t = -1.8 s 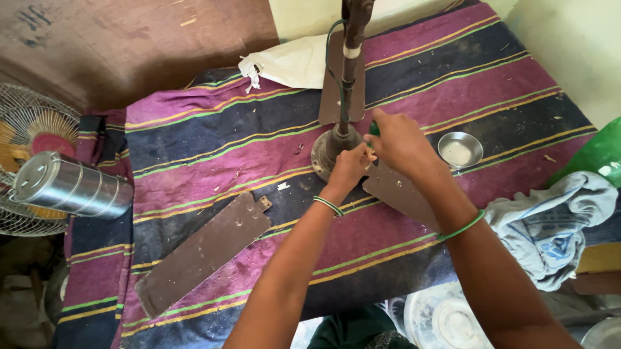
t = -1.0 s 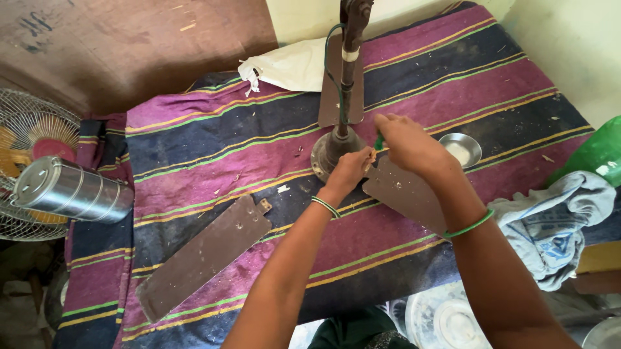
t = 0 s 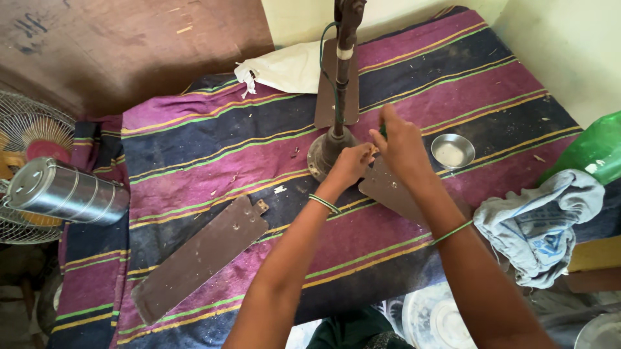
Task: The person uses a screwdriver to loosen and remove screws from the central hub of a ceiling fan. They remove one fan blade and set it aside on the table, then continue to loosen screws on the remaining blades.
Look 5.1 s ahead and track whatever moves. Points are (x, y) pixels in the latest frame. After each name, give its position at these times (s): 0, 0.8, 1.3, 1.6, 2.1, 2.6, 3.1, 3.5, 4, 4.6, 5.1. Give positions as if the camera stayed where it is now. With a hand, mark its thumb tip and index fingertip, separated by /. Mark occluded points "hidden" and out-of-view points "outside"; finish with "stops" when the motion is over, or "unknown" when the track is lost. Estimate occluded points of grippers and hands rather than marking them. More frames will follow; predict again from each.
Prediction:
green-handled screwdriver: (380, 135) (374, 142) (370, 142) (371, 140) (372, 137) (372, 145) (375, 145) (362, 141) (372, 139) stops
left hand: (368, 154)/(371, 150) (364, 162)/(364, 162) (366, 160)/(364, 161) (366, 161)/(362, 161) (366, 167)/(362, 162) (361, 169)/(366, 168) (363, 167)/(365, 165) (358, 162)/(362, 156) (367, 162)/(362, 161) stops
right hand: (371, 131)/(382, 120) (376, 149)/(369, 144) (360, 152)/(365, 131) (356, 136)/(374, 131) (360, 134)/(373, 127) (362, 147)/(369, 139) (361, 145)/(369, 140) (358, 137)/(378, 121) (361, 133)/(378, 128) (366, 146)/(372, 133) (362, 139)/(379, 131)

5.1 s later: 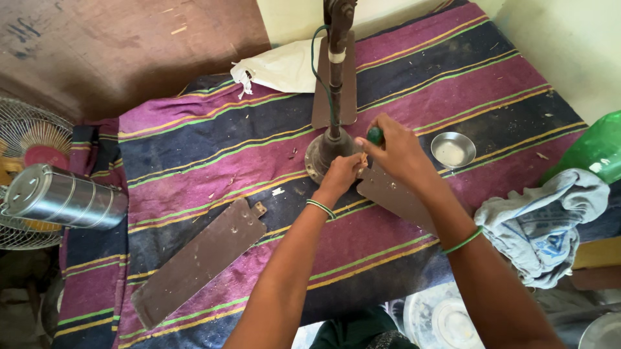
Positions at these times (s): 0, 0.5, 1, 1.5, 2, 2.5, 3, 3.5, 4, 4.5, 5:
right hand: (358, 141)/(376, 132) (364, 128)/(379, 124) (363, 133)/(373, 125) (366, 142)/(368, 131) (359, 136)/(368, 115) (359, 136)/(371, 120) (358, 130)/(382, 119) (357, 136)/(377, 123) (354, 138)/(375, 128) (360, 141)/(369, 129) (372, 142)/(376, 130)

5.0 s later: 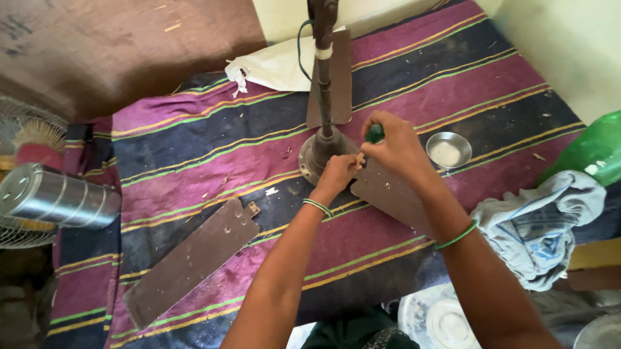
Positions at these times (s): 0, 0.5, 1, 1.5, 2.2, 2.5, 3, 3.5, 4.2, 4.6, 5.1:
green-handled screwdriver: (372, 138) (370, 137) (369, 135) (369, 140) (372, 140) (380, 143) (391, 154) (394, 150) (390, 143) (380, 138) (373, 133)
left hand: (360, 166)/(360, 160) (361, 165)/(356, 163) (364, 166)/(355, 163) (358, 167)/(357, 162) (342, 176)/(351, 165) (345, 183)/(351, 168) (350, 174)/(352, 169) (339, 187)/(337, 185) (344, 177)/(344, 174) (357, 158)/(364, 147) (358, 159)/(358, 154)
right hand: (365, 143)/(369, 131) (353, 136)/(377, 129) (357, 138)/(374, 125) (360, 146)/(364, 130) (361, 140)/(376, 125) (372, 145)/(381, 128) (392, 156)/(401, 140) (395, 149)/(404, 136) (390, 140)/(398, 128) (375, 137)/(381, 120) (372, 131)/(374, 115)

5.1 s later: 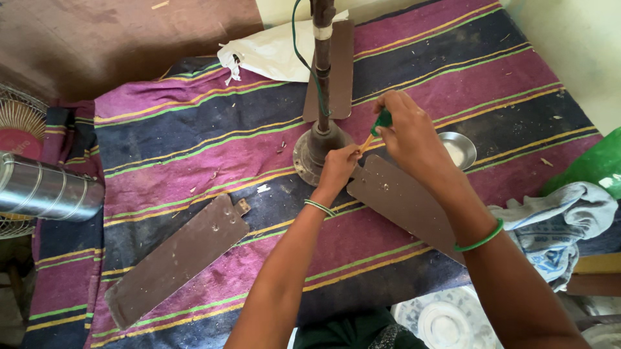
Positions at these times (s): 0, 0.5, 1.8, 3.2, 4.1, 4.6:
right hand: (376, 129)/(379, 111) (378, 127)/(379, 108) (369, 126)/(373, 107) (374, 115)/(383, 110) (361, 93)/(381, 117) (360, 109)/(388, 117)

